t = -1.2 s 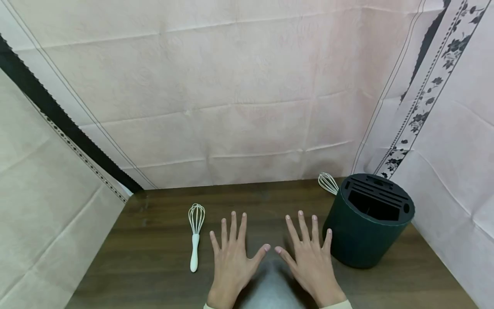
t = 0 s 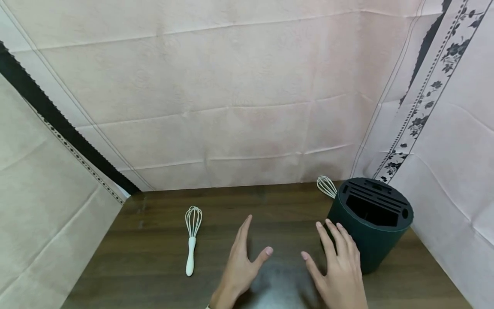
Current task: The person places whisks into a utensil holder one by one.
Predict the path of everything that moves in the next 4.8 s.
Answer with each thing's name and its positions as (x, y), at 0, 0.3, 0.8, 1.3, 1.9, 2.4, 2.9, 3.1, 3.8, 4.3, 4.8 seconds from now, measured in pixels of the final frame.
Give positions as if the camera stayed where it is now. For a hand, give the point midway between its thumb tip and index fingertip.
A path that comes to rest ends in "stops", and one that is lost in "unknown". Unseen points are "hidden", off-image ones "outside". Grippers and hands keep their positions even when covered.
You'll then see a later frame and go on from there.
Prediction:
dark green utensil holder: (368, 225) (368, 225) (368, 225) (368, 225) (365, 228) (356, 230) (342, 232) (339, 232) (324, 230) (311, 224) (294, 219)
left hand: (259, 231) (266, 232) (275, 235) (291, 238) (309, 241) (316, 236) (311, 232) (307, 231) (296, 229) (285, 226) (270, 224)
right hand: (309, 238) (329, 240) (372, 238) (395, 223) (394, 215) (384, 216) (369, 218) (368, 221) (344, 224) (330, 218) (309, 213)

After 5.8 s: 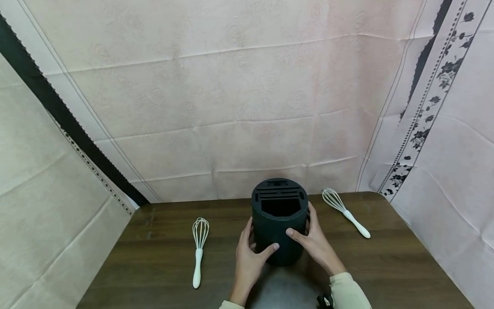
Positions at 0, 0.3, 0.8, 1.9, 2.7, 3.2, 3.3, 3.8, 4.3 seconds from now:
dark green utensil holder: (279, 221) (277, 221) (273, 217) (273, 213) stops
left hand: (262, 228) (259, 227) (256, 225) (237, 216) (190, 237) (197, 239) (198, 240) (201, 243) (204, 239)
right hand: (296, 212) (293, 211) (290, 197) (284, 191) stops

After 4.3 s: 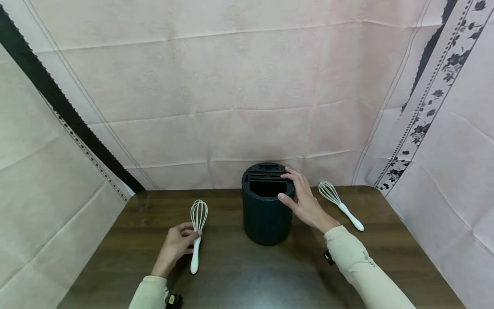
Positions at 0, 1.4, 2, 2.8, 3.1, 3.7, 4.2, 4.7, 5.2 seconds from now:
white whisk: (198, 235) (211, 207) (215, 191) (221, 168) (225, 165) (239, 179) (247, 179) (255, 185) (259, 186)
left hand: (197, 228) (210, 201) (212, 185) (212, 157) (214, 155) (221, 152) (240, 158) (256, 170) (261, 175)

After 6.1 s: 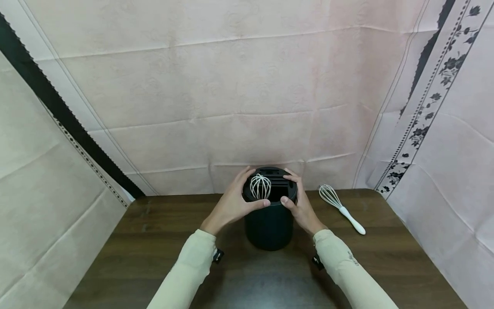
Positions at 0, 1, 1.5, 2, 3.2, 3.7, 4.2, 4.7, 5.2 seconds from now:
white whisk: (342, 209) (342, 209) (342, 209) (342, 209) (340, 207) (338, 209) (330, 206) (328, 200) (322, 196)
right hand: (282, 185) (286, 181) (318, 183) (339, 192) (335, 202) (332, 203) (327, 198) (327, 192) (321, 186)

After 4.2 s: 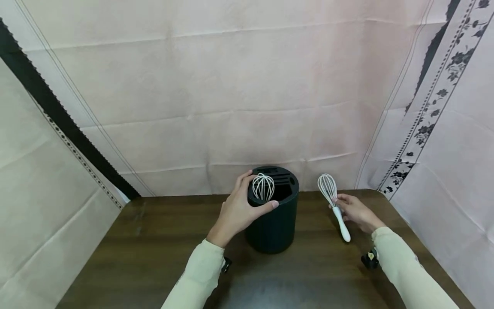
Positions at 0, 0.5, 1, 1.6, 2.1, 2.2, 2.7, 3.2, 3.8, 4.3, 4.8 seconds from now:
white whisk: (335, 207) (334, 200) (328, 194) (322, 185) (318, 169) (318, 167) (306, 159) (286, 173) (282, 182) (283, 184) (284, 187)
right hand: (330, 199) (330, 193) (325, 186) (320, 178) (318, 162) (317, 158) (307, 152) (291, 161) (278, 176) (277, 179) (277, 183)

